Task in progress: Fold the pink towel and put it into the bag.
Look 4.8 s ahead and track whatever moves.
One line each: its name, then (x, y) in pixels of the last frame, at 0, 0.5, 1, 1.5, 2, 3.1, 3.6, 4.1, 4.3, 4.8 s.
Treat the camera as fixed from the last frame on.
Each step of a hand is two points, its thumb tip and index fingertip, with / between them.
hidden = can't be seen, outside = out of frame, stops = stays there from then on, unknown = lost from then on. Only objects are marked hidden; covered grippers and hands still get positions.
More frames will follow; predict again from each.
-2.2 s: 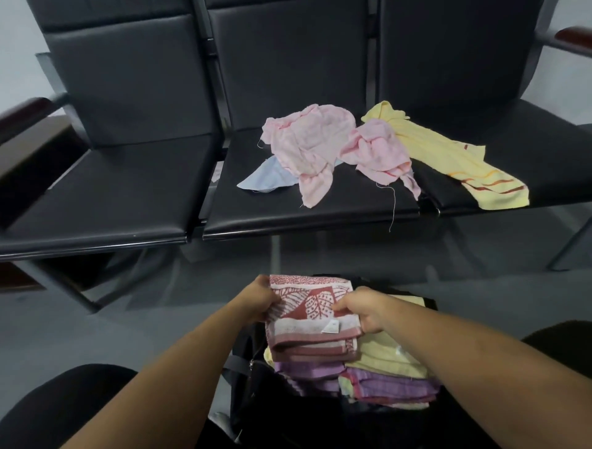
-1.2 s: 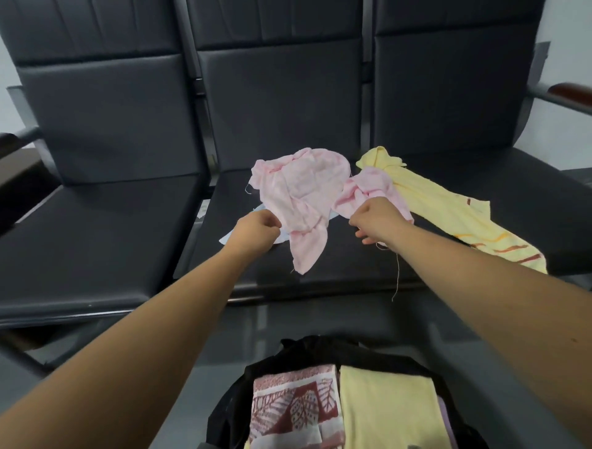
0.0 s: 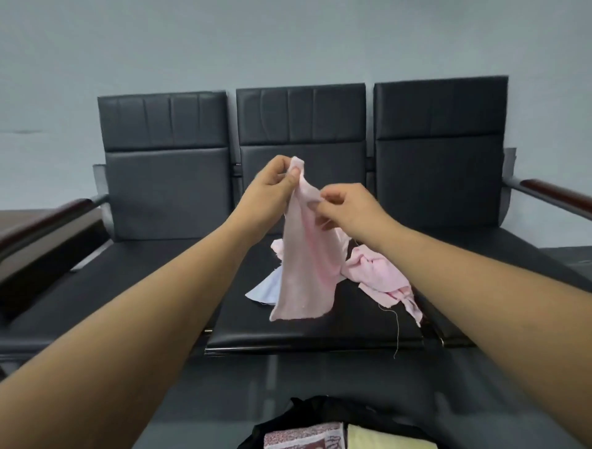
pale pink towel: (309, 255) (327, 237) (323, 235) (346, 286) (316, 271) (369, 283) (329, 285) (323, 312) (330, 295) (337, 300)
left hand: (301, 166)/(302, 180) (306, 119)/(309, 148) (328, 198)/(322, 189) (269, 202)/(248, 218) (225, 114)/(239, 104) (309, 184)/(303, 194) (289, 68)/(289, 72) (309, 115)/(306, 138) (334, 230)/(337, 231) (330, 294)/(333, 277)
right hand: (314, 207)/(314, 216) (350, 112)/(347, 113) (419, 18)/(426, 35) (448, 196)/(454, 201) (465, 147)/(461, 140) (430, 55)/(416, 78) (418, 106)/(420, 84) (367, 133)/(349, 143) (381, 116)/(352, 123) (388, 146)/(375, 143)

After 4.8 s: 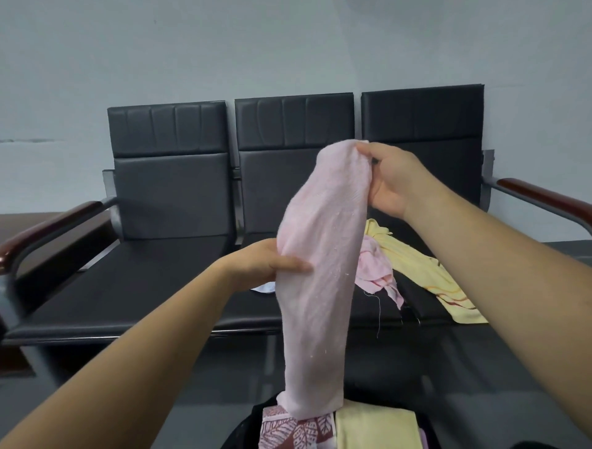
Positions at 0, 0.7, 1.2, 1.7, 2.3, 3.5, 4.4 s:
pale pink towel: (319, 278) (306, 299) (318, 302) (310, 307) (321, 300) (322, 291) (318, 298)
left hand: (312, 270)/(316, 259) (297, 221)/(308, 229) (308, 283)/(312, 283) (300, 255)/(286, 244) (297, 261)/(304, 257) (286, 245)/(289, 242) (305, 258)/(308, 253)
right hand: (355, 151)/(346, 149) (324, 260)/(319, 262) (341, 243)/(341, 239) (336, 262)/(328, 257) (353, 242)/(345, 242) (354, 241)/(354, 236) (334, 265)/(336, 246)

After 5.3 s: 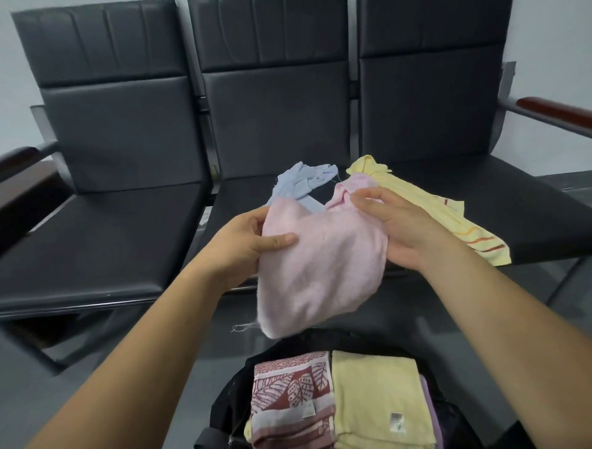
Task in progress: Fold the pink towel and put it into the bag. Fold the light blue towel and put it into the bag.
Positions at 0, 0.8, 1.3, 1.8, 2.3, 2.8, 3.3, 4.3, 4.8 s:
pale pink towel: (319, 264) (329, 272) (354, 288) (403, 332) (391, 420) (391, 383) stops
light blue towel: (301, 185) (301, 185) (301, 185) (301, 185) (301, 185) (301, 185) (296, 191) (265, 112) (226, 91)
left hand: (297, 241)/(300, 223) (293, 248)/(290, 215) (313, 247)/(305, 228) (349, 282)/(336, 285) (349, 346)/(329, 339) (337, 258)/(338, 261) (276, 235)/(269, 228) (182, 99)/(196, 99) outside
right hand: (344, 202)/(348, 195) (347, 240)/(341, 208) (371, 216)/(372, 211) (416, 277)/(414, 271) (411, 354)/(415, 357) (388, 250)/(383, 256) (319, 225)/(316, 210) (332, 68)/(328, 77) outside

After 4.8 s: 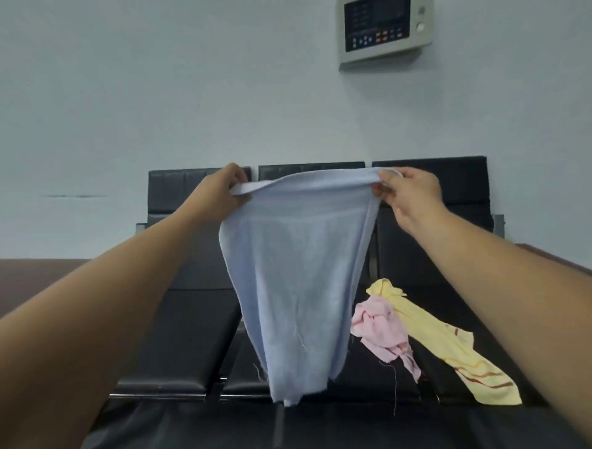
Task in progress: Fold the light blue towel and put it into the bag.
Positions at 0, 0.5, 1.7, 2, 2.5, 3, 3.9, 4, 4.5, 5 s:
light blue towel: (298, 278) (329, 309) (344, 334) (352, 323) (354, 331) (351, 360) (350, 373) (349, 376) (336, 377) (343, 382)
left hand: (247, 195)/(244, 186) (242, 184)/(232, 198) (317, 248)/(296, 251) (311, 215)/(289, 216) (332, 279)/(331, 282) (322, 265)/(343, 274) (345, 373)/(349, 364) (343, 388)/(347, 383) (325, 326)/(338, 331) (320, 339)/(327, 336)
right hand: (378, 176)/(379, 177) (408, 170)/(408, 168) (367, 195)/(364, 204) (393, 194)/(388, 198) (388, 202)/(382, 198) (382, 268)/(359, 295) (378, 302)/(369, 299) (383, 305)/(372, 301) (358, 333)/(341, 335) (364, 331)/(360, 327)

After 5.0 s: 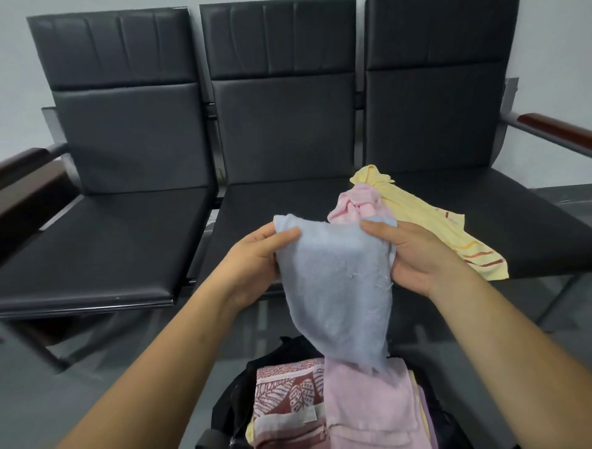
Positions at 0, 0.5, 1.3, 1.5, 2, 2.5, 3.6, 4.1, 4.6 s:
light blue towel: (335, 287) (333, 281) (323, 266) (308, 246) (284, 145) (294, 253) (294, 253) (288, 247) (292, 346)
left hand: (300, 234)/(309, 231) (294, 231)/(302, 234) (276, 204)/(282, 206) (263, 171)/(268, 169) (237, 110)/(238, 99) (260, 245)/(261, 241) (277, 229)/(261, 233) (263, 231)/(263, 227) (265, 328)/(264, 323)
right hand: (358, 221)/(351, 217) (359, 222)/(357, 218) (352, 202)/(349, 200) (341, 175)/(343, 173) (315, 92)/(317, 88) (319, 241)/(321, 237) (302, 221)/(313, 227) (303, 224)/(304, 228) (309, 325)/(310, 329)

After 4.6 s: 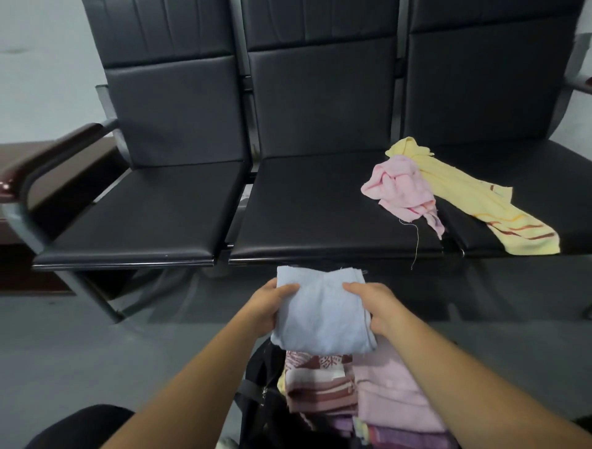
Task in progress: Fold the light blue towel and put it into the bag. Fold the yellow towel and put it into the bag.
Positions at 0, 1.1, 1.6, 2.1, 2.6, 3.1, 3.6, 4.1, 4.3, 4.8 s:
light blue towel: (322, 310) (359, 344) stops
yellow towel with red and orange stripes: (472, 196) (472, 196) (472, 196) (477, 178) (508, 108) (534, 102) (416, 194) (427, 196) (398, 212) (377, 213)
pink towel with loose thread: (402, 189) (402, 189) (402, 189) (401, 189) (411, 201) (426, 195) stops
left hand: (299, 288)/(297, 284) (327, 272)/(329, 273) (391, 207)/(391, 204) (394, 211)/(389, 208) (404, 174)/(392, 167) outside/(525, 5) outside (333, 103)/(353, 41) (336, 51)/(334, 63) (306, 1)/(312, 10)
right hand: (340, 288)/(341, 293) (380, 279)/(386, 283) (462, 206)/(466, 209) (503, 178)/(502, 184) (562, 22)/(550, 33) outside (554, 39)/(555, 38) (501, 90)/(480, 29) (509, 80)/(514, 44) (555, 23)/(547, 45)

